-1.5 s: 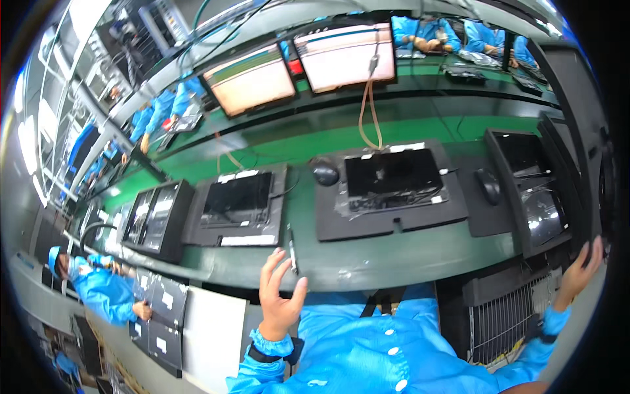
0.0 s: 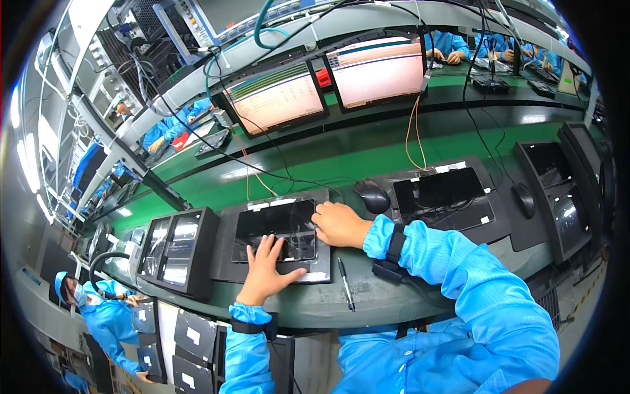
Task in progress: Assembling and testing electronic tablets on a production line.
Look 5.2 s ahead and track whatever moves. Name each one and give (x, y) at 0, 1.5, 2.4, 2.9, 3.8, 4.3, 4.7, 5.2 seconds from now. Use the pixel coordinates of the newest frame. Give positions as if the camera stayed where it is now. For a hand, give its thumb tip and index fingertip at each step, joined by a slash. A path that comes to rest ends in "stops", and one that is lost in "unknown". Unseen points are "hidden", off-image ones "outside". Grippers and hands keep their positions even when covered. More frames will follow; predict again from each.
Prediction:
black tablet in protective film: (275, 231) (253, 354) hidden hidden (248, 358) stops
black tablet in protective film: (549, 164) (549, 164) (549, 164) (554, 155) (303, 347) (307, 348) (311, 350) (301, 341)
black cable with black plug: (325, 205) (336, 224) (336, 224) (336, 224) (336, 222) (334, 302) (340, 303) (324, 299)
left hand: (301, 273)/(278, 239) (236, 351)/(211, 355) (308, 287)/(288, 274) (312, 296)/(299, 285) (278, 364)/(278, 349) (287, 373)/(285, 361) (292, 374)/(289, 363) (277, 347)/(277, 338)
right hand: (318, 231)/(319, 223) (359, 206)/(357, 185) (551, 158)/(548, 162) (566, 157)/(566, 164) (340, 232)/(339, 223) (346, 314)/(328, 316) (353, 316)/(339, 318) (335, 319)/(329, 305)

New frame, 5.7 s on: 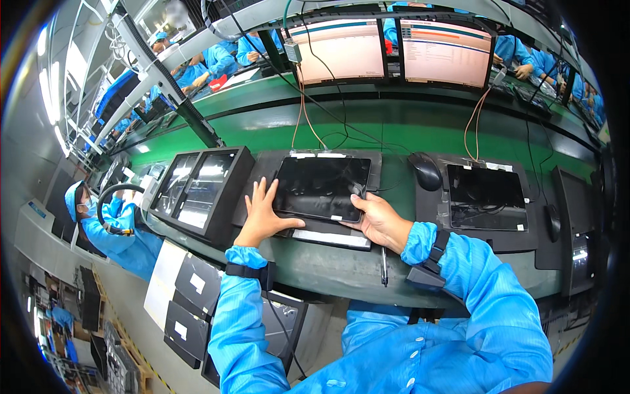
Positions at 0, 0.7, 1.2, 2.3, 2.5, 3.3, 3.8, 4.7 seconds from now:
black tablet in protective film: (486, 198) (486, 198) (486, 198) (249, 323) (238, 373) hidden hidden hidden
black tablet in protective film: (582, 258) (582, 258) (582, 258) (582, 258) (582, 258) (582, 258) (582, 258) (590, 247)
black cable with white plug: (527, 200) (527, 200) (523, 197) hidden hidden (530, 231) stops
left hand: (300, 224)/(272, 181) (299, 218)/(277, 183) (369, 230)/(360, 193) (234, 350)/(227, 335) (224, 379)/(227, 373) (433, 298)/(437, 291) (442, 283)/(444, 276) (451, 285)/(456, 270)
right hand: (352, 195)/(346, 193) (352, 233)/(348, 208) (514, 205)/(515, 194) (499, 245)/(497, 229) (489, 245)/(486, 235) (538, 216)/(548, 208) (565, 224)/(573, 219) unknown

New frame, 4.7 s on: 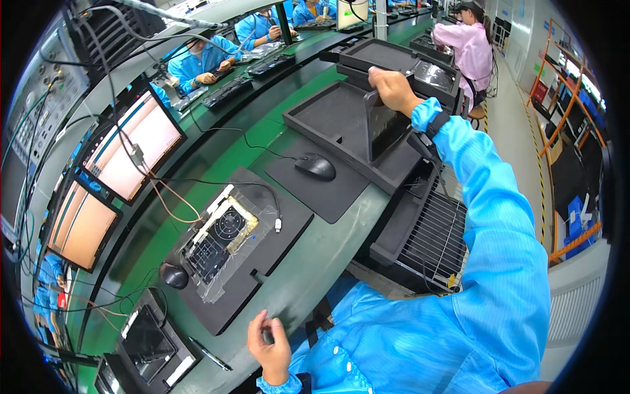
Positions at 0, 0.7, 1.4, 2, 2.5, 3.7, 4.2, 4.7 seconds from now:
black tablet in protective film: (386, 123) (217, 353) (183, 347) (195, 330) (241, 224) (229, 238) stops
black pen: (211, 355) (211, 355) (211, 355) (211, 355) (211, 355) (211, 355) (236, 389) outside
black cable with white plug: (279, 225) (288, 232) (216, 340) (224, 313) (270, 192) stops
left hand: (274, 321)/(262, 311) (209, 375)/(204, 360) (182, 375)/(179, 364) (191, 358)/(189, 342) (242, 290)/(215, 280) (254, 312)/(223, 298) outside outside
right hand: (371, 73)/(370, 81) (294, 232)/(284, 226) (234, 340)/(223, 335) (242, 307)/(235, 303) (274, 194)/(266, 197) (260, 258)/(249, 249) (243, 386)/(233, 387) outside

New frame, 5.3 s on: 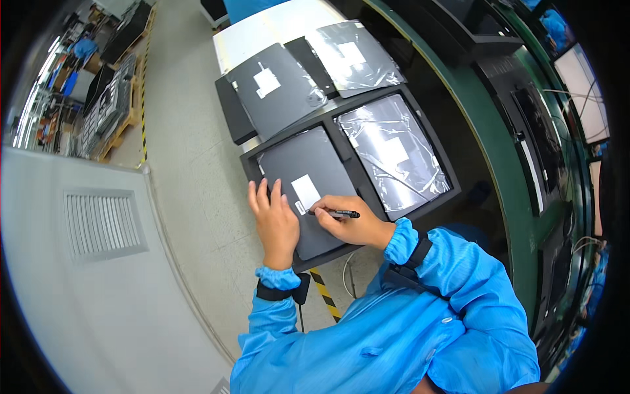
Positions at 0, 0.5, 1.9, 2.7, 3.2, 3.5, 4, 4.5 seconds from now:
black tablet in protective film: hidden hidden hidden hidden hidden hidden (575, 317) (574, 302)
black foam tray: hidden hidden (529, 372) (567, 258) (376, 187) (445, 170) stops
black pen: (336, 213) (387, 211) (497, 386) (494, 372) (477, 267) (506, 252) (543, 227) (543, 227)
left hand: (283, 199)/(277, 183) (295, 200)/(280, 182) (500, 172)/(494, 170) (471, 312)/(498, 263) (353, 234)/(364, 230) (422, 237)/(426, 242) (508, 241)/(524, 231) (515, 238)/(520, 227)
right hand: (318, 215)/(315, 212) (364, 208)/(359, 196) (502, 374)/(499, 380) (487, 352)/(488, 357) (463, 264)/(471, 254) (516, 258)/(529, 241) (562, 316)/(563, 316) (563, 305)/(562, 307)

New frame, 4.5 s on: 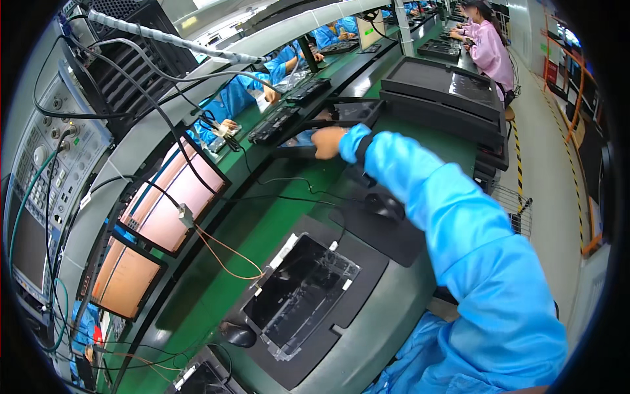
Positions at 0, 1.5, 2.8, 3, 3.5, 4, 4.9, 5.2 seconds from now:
black tablet in protective film: (200, 380) (200, 380) (200, 380) (200, 380) (200, 380) (200, 380) outside outside
black tablet in protective film: (303, 139) (388, 157) stops
black foam tray: (330, 126) (422, 165) stops
black cable with black plug: (227, 378) (227, 378) (227, 378) (227, 378) (227, 378) (227, 378) outside outside
right hand: (320, 154)/(323, 149) outside/(333, 393) outside outside/(324, 390) (346, 285)/(337, 260) (247, 379)/(239, 368) (226, 384)/(222, 375) (231, 366)/(214, 346)

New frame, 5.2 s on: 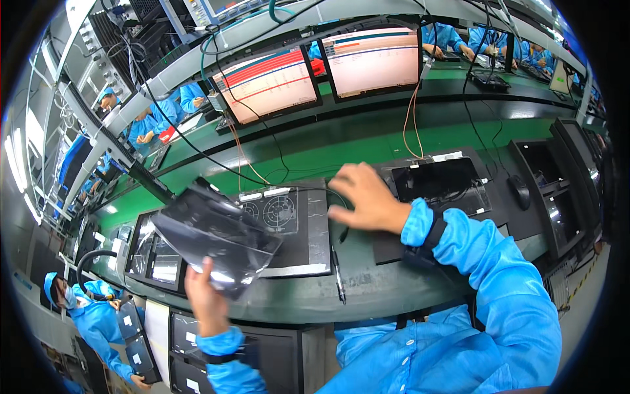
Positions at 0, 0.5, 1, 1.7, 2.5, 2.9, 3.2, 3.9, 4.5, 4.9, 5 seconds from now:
black tablet in protective film: (217, 239) (186, 238) (178, 238) (181, 237) (189, 235) stops
black tablet in protective film: (542, 164) (542, 164) (542, 164) (539, 163) (378, 273) (303, 340) (313, 339) (333, 342) (274, 249) (275, 223) (269, 225)
black cable with black plug: (344, 233) (344, 233) hidden hidden hidden (336, 241) (343, 299) (354, 291) (323, 216) stops
left hand: (207, 257)/(204, 248) (167, 242)/(159, 237) (151, 251)/(144, 241) (304, 281)/(301, 267) (348, 297)/(348, 275) (297, 365)/(290, 347) (301, 369)/(297, 356) (316, 366)/(312, 355) (232, 247)/(206, 227) (263, 261)/(234, 230) (257, 262)/(229, 234)
right hand: (335, 212)/(335, 184) (343, 198)/(349, 173) (408, 212)/(413, 186) (549, 166)/(548, 173) (411, 253)/(418, 257) (341, 245)/(340, 236) (355, 299)/(340, 300) (370, 304)/(358, 306) (316, 245)/(307, 241) (298, 230)/(300, 235) (301, 242)/(314, 237)

